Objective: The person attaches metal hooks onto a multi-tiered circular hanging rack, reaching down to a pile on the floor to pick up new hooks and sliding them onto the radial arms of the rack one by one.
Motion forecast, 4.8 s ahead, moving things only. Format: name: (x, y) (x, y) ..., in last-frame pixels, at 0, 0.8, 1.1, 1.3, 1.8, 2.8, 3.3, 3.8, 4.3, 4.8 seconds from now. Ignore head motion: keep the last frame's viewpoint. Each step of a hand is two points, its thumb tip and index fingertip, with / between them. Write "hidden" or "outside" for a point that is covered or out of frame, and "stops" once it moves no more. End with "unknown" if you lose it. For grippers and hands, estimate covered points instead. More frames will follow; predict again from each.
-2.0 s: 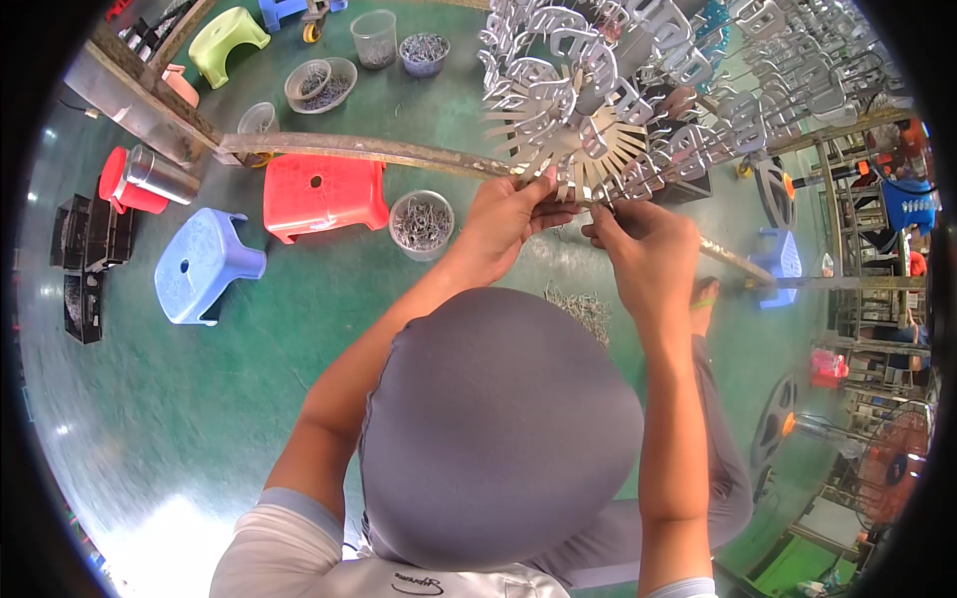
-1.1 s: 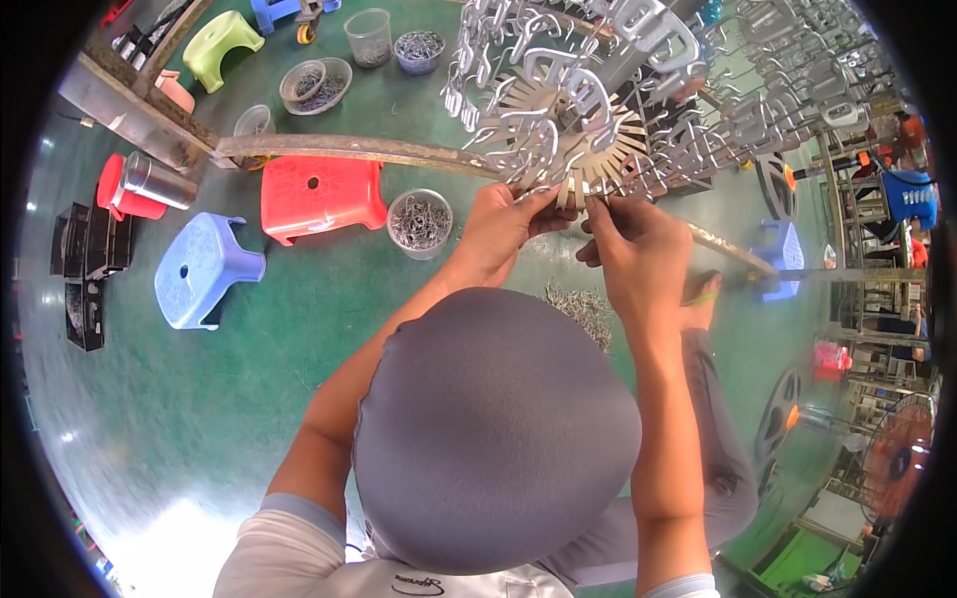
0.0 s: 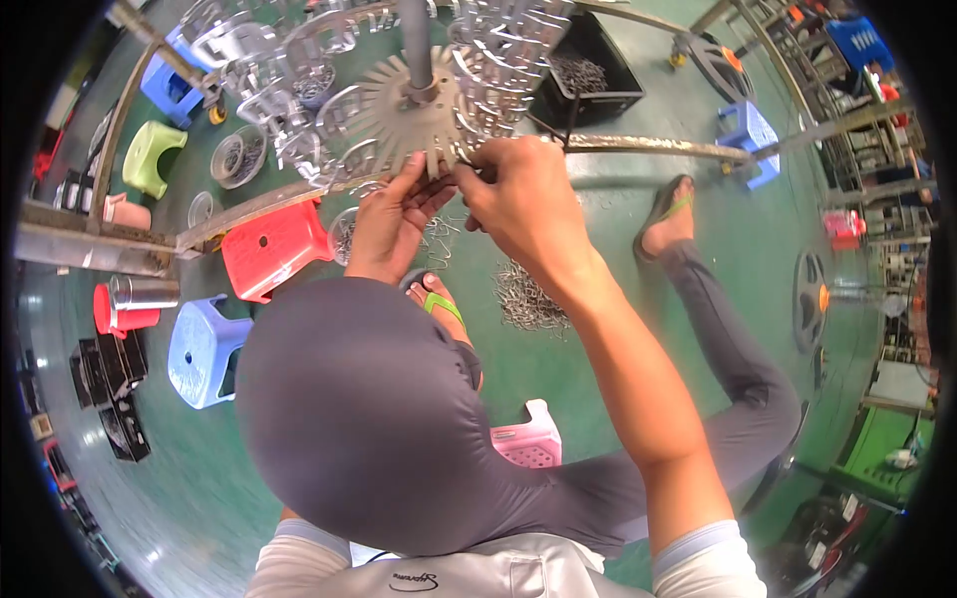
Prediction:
circular hanging rack with metal buckles: (411, 75) (433, 81) (434, 94) (434, 100) (428, 94) (442, 62) outside outside outside hidden
small metal hook: hidden hidden hidden hidden hidden (493, 252) (318, 166) hidden hidden hidden
left hand: (413, 155)/(430, 153) (407, 163)/(422, 155) (448, 217)/(467, 217) (452, 230)/(467, 240) (479, 294)/(469, 287) (501, 243)/(498, 242) (304, 136)/(320, 149) unknown
right hand: (464, 165)/(474, 171) (484, 193)/(489, 195) (504, 223)/(499, 217) (513, 222)/(511, 220) (498, 211)/(511, 200) (530, 184)/(533, 183) (483, 199)/(495, 206) (464, 216)/(476, 224) (464, 217)/(475, 231) (470, 1)/outside

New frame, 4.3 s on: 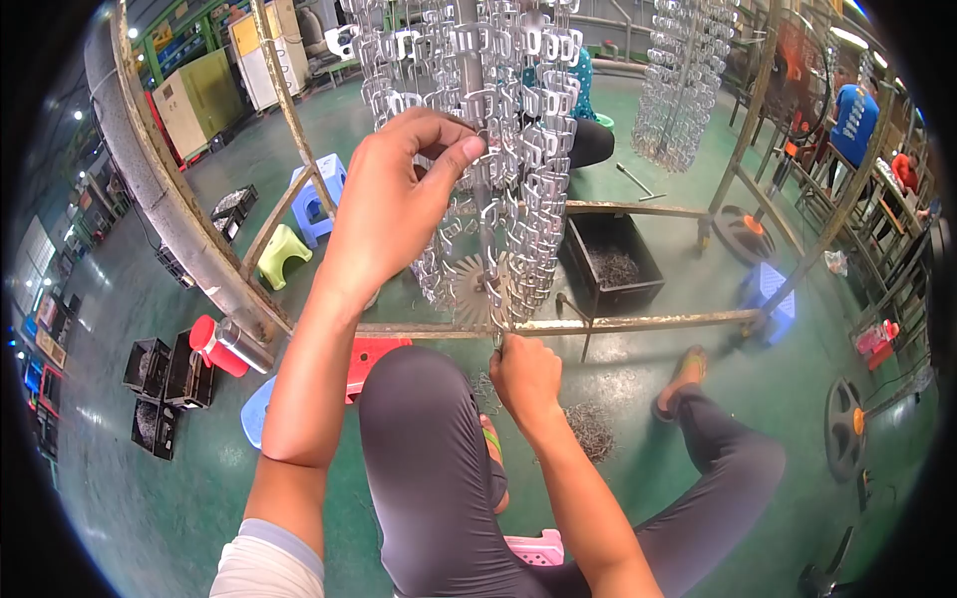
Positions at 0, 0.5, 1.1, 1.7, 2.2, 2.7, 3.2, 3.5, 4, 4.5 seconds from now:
circular hanging rack with metal buckles: (478, 142) (479, 148) (476, 142) (472, 144) (469, 147) (468, 147) (460, 142) (463, 144) (468, 169) (479, 233)
small metal hook: (481, 138) (474, 129) (446, 137) (451, 135) (480, 140) (482, 137) (489, 138) (487, 136) (478, 122) hidden
left hand: (479, 143)/(463, 149) (466, 136)/(461, 140) (439, 140)/(433, 151) (442, 137)/(432, 142) (471, 143)/(464, 147) (471, 142)/(460, 142) (472, 142)/(462, 145) (473, 141)/(466, 147) (465, 126)/(454, 132) (469, 134)/(458, 144)
right hand: (504, 349)/(509, 359) (493, 259)/(520, 243) (460, 179)/(491, 160) (469, 173)/(483, 170) (487, 184)/(500, 194) (504, 185)/(512, 191) (503, 179)/(514, 181) (487, 103)/(506, 112) (491, 103)/(521, 102) (519, 337)/(537, 313)

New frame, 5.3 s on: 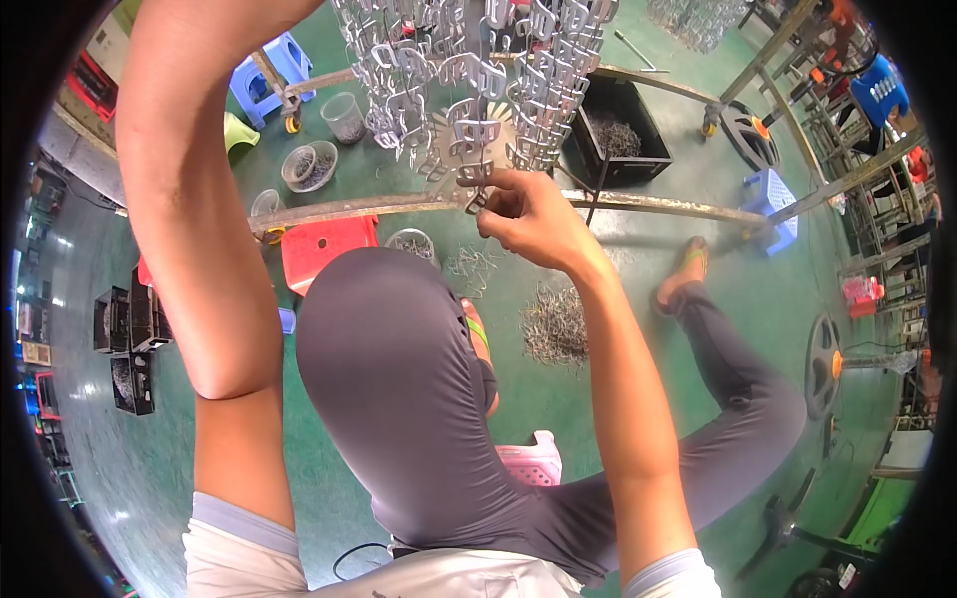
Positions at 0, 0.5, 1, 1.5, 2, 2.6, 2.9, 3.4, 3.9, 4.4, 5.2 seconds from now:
circular hanging rack with metal buckles: (471, 82) (484, 119) (479, 135) (483, 137) (482, 127) (483, 123) (485, 123) (479, 125) (473, 127) (477, 98) (496, 87)
small metal hook: hidden hidden (474, 274) (495, 186) (493, 170) (488, 162) (495, 163) (500, 193) (493, 193) (505, 180) hidden
small metal hook: hidden hidden hidden hidden (501, 301) (508, 212) (498, 188) (506, 194) (495, 195) (503, 186) hidden
left hand: outside (359, 174)/(357, 164) (473, 273)/(470, 268) (493, 188)/(489, 176) (493, 181)/(492, 173) (490, 174)/(487, 169) (498, 174)/(493, 166) (496, 203)/(493, 190) (498, 217)/(495, 201) (497, 188)/(493, 186) (495, 143)/(506, 147)
right hand: (483, 216)/(474, 184) (498, 202)/(507, 201) (501, 205)/(511, 206) (489, 205)/(504, 208) (505, 323)/(505, 320) (499, 225)/(512, 216) (501, 201)/(509, 190) (510, 198)/(515, 191) (502, 200)/(508, 193) (513, 164)/(521, 166) (521, 150)/(529, 160)

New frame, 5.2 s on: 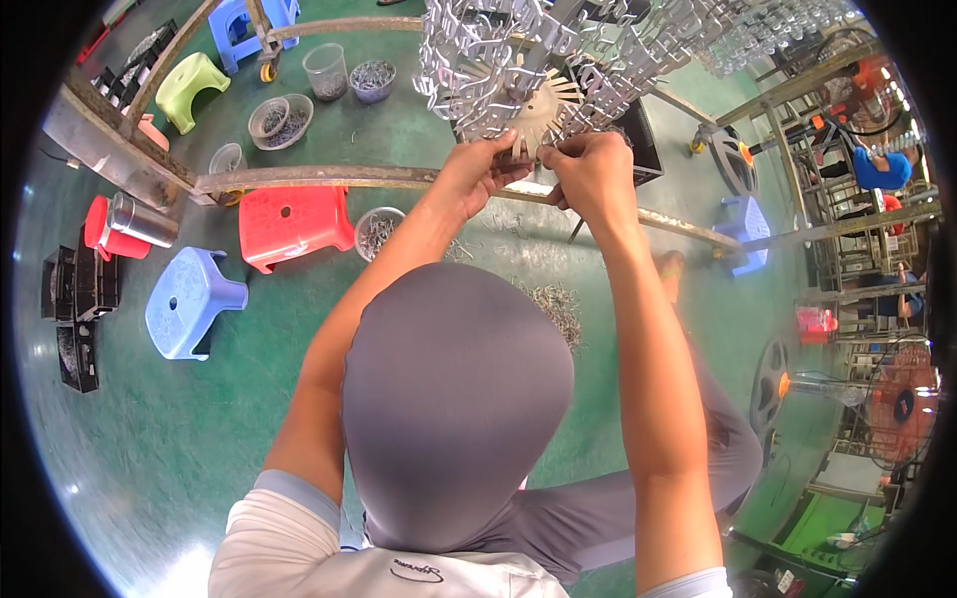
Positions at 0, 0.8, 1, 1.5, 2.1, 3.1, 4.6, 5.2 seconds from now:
circular hanging rack with metal buckles: (531, 72) (530, 71) (535, 70) (555, 33) (538, 28) outside (534, 45) (513, 67)
left hand: (511, 132)/(520, 137) (511, 138)/(524, 146) (511, 140)/(525, 147) (510, 141)/(523, 153) (504, 144)/(526, 156) (495, 165)/(519, 166) (482, 228)/(485, 241) (474, 242)/(481, 232)
right hand: (550, 149)/(553, 161) (545, 156)/(553, 166) (547, 156)/(553, 166) (577, 160)/(584, 155) (565, 164)/(567, 163) (606, 166)/(621, 155) (522, 216)/(523, 223) (509, 259)/(508, 242)

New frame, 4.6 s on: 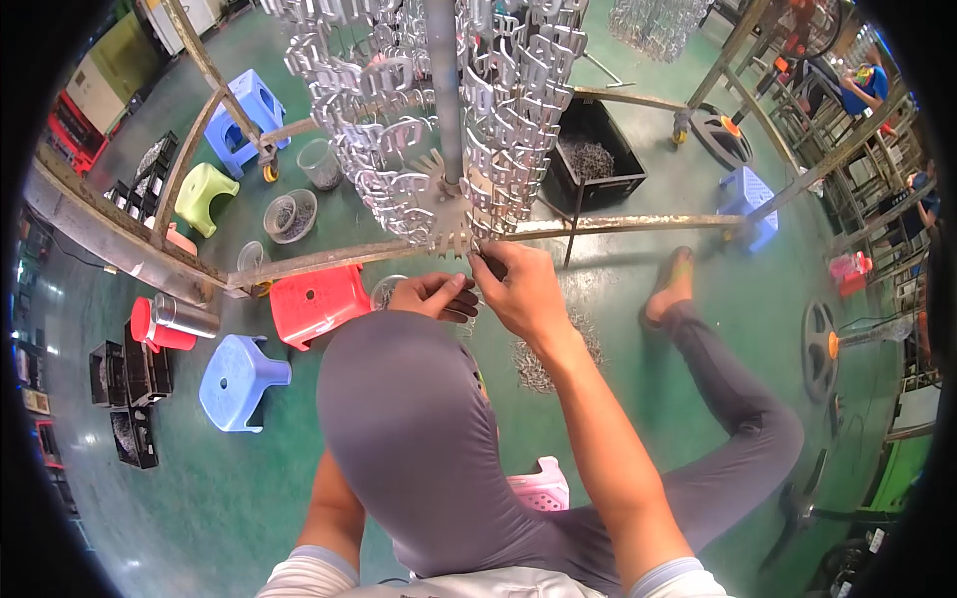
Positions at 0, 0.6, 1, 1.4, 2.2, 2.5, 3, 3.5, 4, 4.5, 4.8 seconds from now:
circular hanging rack with metal buckles: (446, 112) (434, 137) (443, 150) (460, 195) (498, 198) (518, 186) (508, 161) (427, 78) outside outside outside
small metal hook: hidden hidden hidden hidden hidden hidden hidden hidden (293, 51) outside outside
left hand: (459, 276)/(468, 286) (448, 288)/(455, 279) (450, 295)/(452, 283) (511, 315)/(516, 311) (565, 383)/(564, 379) (564, 387)/(564, 381) (582, 392)/(583, 385) (424, 341)/(424, 339) (251, 49)/(280, 51) outside outside
right hand: (477, 257)/(485, 263) (471, 296)/(470, 282) (474, 286)/(474, 263) (506, 265)/(507, 251) (560, 261)/(557, 250) (568, 265)/(565, 252) (567, 264)/(565, 253) (526, 283)/(536, 270) (495, 304)/(503, 294) (505, 294)/(540, 240) (494, 53)/(517, 29)

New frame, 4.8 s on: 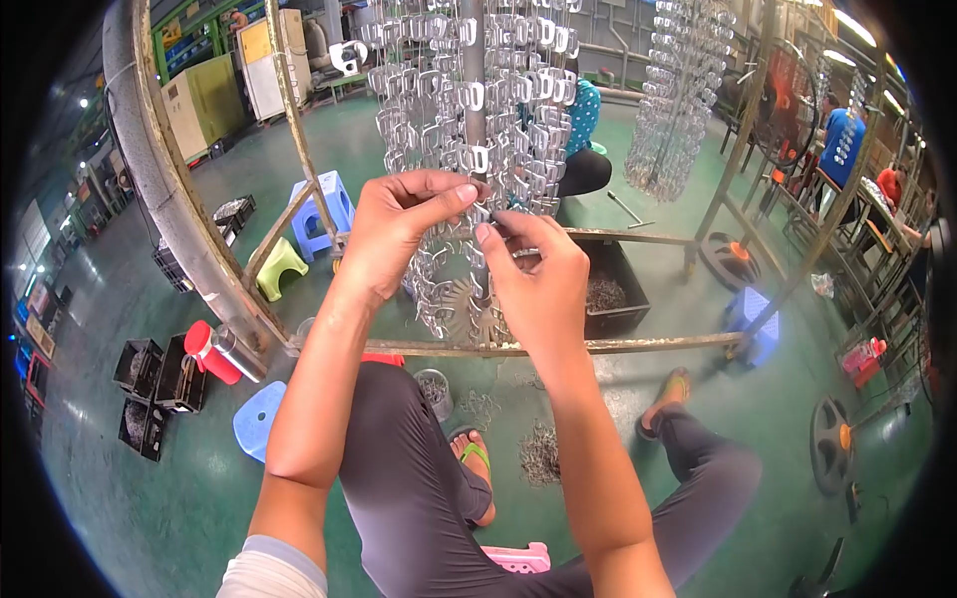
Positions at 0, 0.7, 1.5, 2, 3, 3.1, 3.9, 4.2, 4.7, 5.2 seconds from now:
circular hanging rack with metal buckles: (476, 157) (468, 181) (463, 179) (456, 177) (470, 252) (461, 262) (470, 278) stops
left hand: (471, 194)/(475, 191) (459, 200)/(457, 193) (470, 200)/(468, 196) (472, 201)/(466, 199) (473, 194)/(471, 194) (468, 195)/(466, 201) (467, 200)/(460, 210) stops
right hand: (487, 234)/(500, 221) (471, 240)/(481, 237) (498, 220)/(504, 222) (483, 190)/(499, 198) (488, 175)/(514, 176) (509, 233)/(529, 235) (463, 358)/(481, 353) (459, 358)/(474, 358) (467, 354)/(486, 335) (460, 357)/(473, 352)

